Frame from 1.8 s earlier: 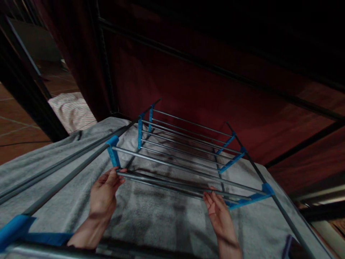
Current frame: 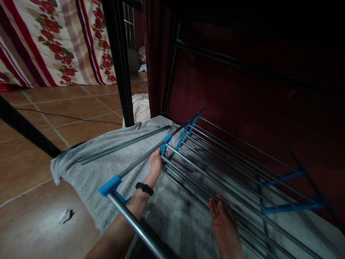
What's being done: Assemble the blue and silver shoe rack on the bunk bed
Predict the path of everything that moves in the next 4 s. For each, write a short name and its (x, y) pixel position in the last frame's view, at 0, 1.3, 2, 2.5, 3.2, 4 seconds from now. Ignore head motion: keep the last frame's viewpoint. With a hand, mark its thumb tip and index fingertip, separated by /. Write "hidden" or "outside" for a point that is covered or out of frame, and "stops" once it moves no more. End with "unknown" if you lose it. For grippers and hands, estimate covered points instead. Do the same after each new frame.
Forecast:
left hand: (160, 145)/(166, 157) (162, 146)/(164, 153) (164, 150)/(165, 151) (163, 147)/(164, 151) stops
right hand: (221, 203)/(219, 198) (169, 164)/(165, 153) (167, 161)/(165, 157) (166, 160)/(165, 154) stops

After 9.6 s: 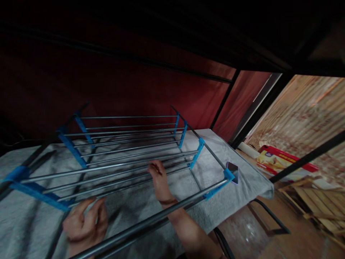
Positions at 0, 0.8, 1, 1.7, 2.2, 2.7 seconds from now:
silver metal rod: (132, 173) (136, 168) stops
left hand: (105, 204)/(102, 199) (144, 160)/(146, 155) (144, 159)/(146, 153) (144, 159)/(146, 154) (143, 160)/(147, 154) (141, 159)/(147, 154)
right hand: (149, 169)/(150, 165) (171, 150)/(171, 152) (172, 148)/(172, 151) (186, 154)/(185, 155) (197, 148)/(199, 143) (197, 147)/(197, 147)

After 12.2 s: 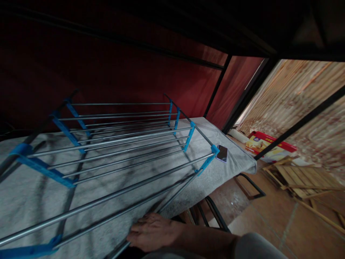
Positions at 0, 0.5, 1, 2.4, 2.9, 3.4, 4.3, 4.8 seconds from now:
silver metal rod: (148, 219) (147, 221) (137, 232) (134, 212) (130, 214) (125, 216) (122, 217) (121, 221)
right hand: (129, 247)/(132, 240) (130, 244)/(134, 239) (127, 249)/(127, 241) (109, 230)/(103, 219) outside/(41, 246) outside/(33, 247) outside/(40, 249) (67, 245)/(71, 249)

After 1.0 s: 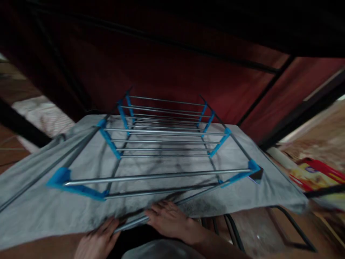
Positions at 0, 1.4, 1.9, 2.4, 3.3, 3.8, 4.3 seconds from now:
silver metal rod: (157, 213) (160, 195) (157, 196) (153, 195) (151, 195) (149, 198) (147, 195)
left hand: (115, 229)/(121, 223) (81, 182)/(102, 188) (76, 183)/(98, 186) (97, 180)/(106, 187) (78, 190)/(103, 190) (105, 191)/(111, 191) (108, 189)/(107, 197)
right hand: (149, 223)/(150, 216) (140, 200)/(137, 190) (99, 203)/(101, 191) (101, 201)/(97, 189) (102, 202)/(100, 192) (114, 198)/(114, 202) (111, 200)/(113, 206)

